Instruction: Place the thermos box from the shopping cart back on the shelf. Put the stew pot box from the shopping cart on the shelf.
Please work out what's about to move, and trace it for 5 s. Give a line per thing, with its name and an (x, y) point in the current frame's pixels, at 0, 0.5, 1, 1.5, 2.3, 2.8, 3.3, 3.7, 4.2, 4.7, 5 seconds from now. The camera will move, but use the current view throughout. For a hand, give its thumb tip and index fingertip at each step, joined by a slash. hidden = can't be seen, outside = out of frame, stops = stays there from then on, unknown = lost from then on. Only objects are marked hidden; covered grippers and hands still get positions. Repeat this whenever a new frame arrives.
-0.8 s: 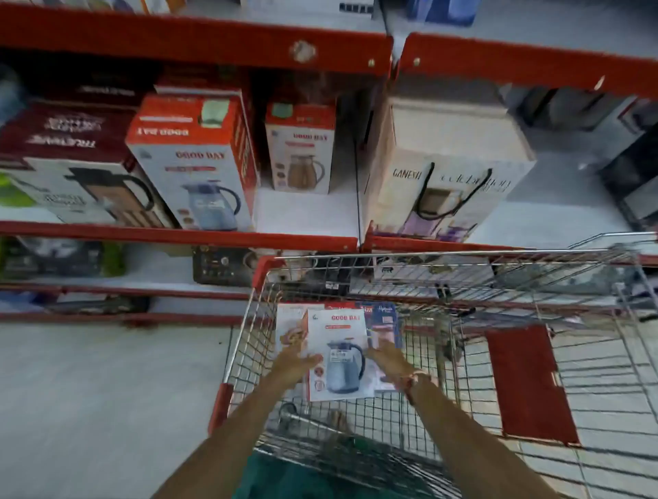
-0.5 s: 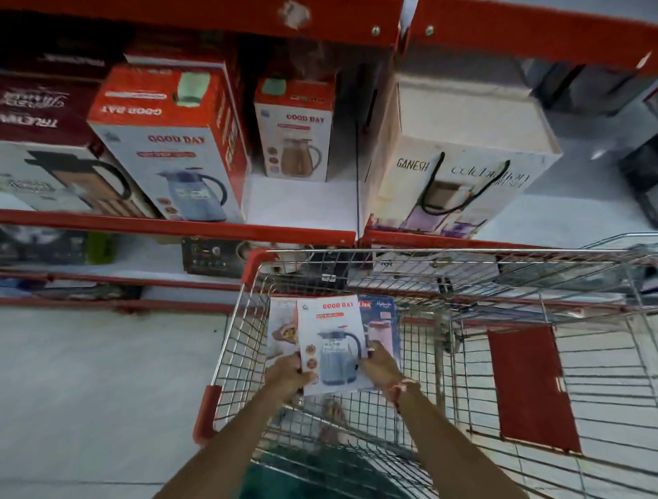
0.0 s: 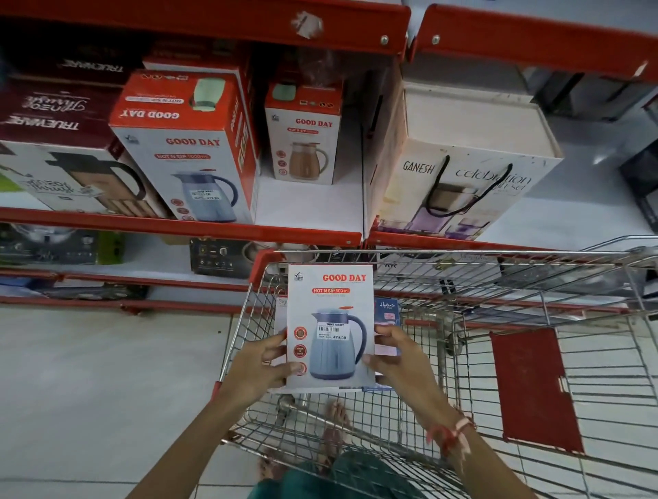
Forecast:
small orange and white Good Day thermos box with blue jug picture: (330, 327) (309, 167) (301, 166) (298, 176) (295, 167) stops
white and red Rishabh stew pot box: (281, 315) (281, 315) (281, 315) (281, 315) (316, 339) (323, 327) (319, 323) (335, 166) outside outside outside
left hand: (302, 369)/(294, 329) (263, 219)/(264, 215) (271, 211)/(264, 204) (273, 225)/(265, 214) (285, 371)/(284, 359) (287, 360)/(271, 355) (263, 361)/(262, 314) (249, 238)/(238, 159) outside outside outside
right hand: (364, 358)/(370, 333) (334, 219)/(348, 218) (329, 206)/(340, 203) (329, 219)/(336, 215) (345, 348)/(351, 346) (370, 347)/(381, 330) (392, 344)/(408, 299) (428, 229)/(462, 169) outside outside outside

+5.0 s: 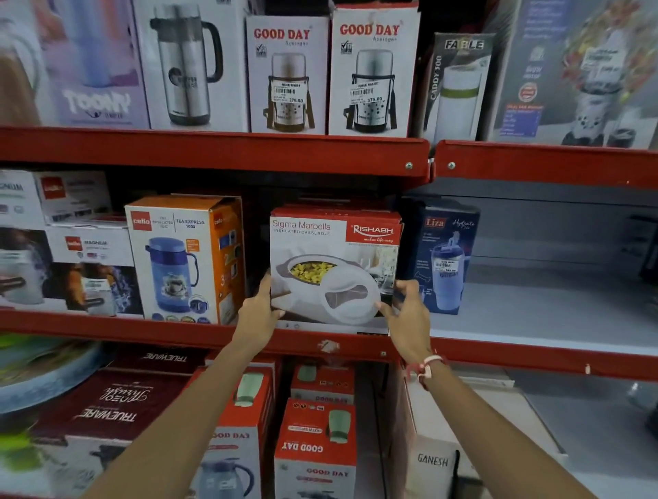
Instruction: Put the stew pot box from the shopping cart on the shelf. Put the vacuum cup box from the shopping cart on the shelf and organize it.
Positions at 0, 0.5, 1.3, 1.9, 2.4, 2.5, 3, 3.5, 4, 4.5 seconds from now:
blue Liza vacuum cup box with pink cup picture: outside outside outside outside outside outside (500, 279) (467, 274) stops
left hand: (281, 311)/(267, 269) (324, 391)/(325, 370) outside outside outside outside (446, 324)/(442, 277) (428, 313)/(425, 277) (306, 273)/(270, 252) (277, 287)/(265, 268)
right hand: (376, 304)/(392, 288) (409, 400)/(403, 391) outside outside outside outside (523, 306)/(539, 296) (490, 305)/(496, 292) (381, 291)/(410, 254) (359, 308)/(401, 265)

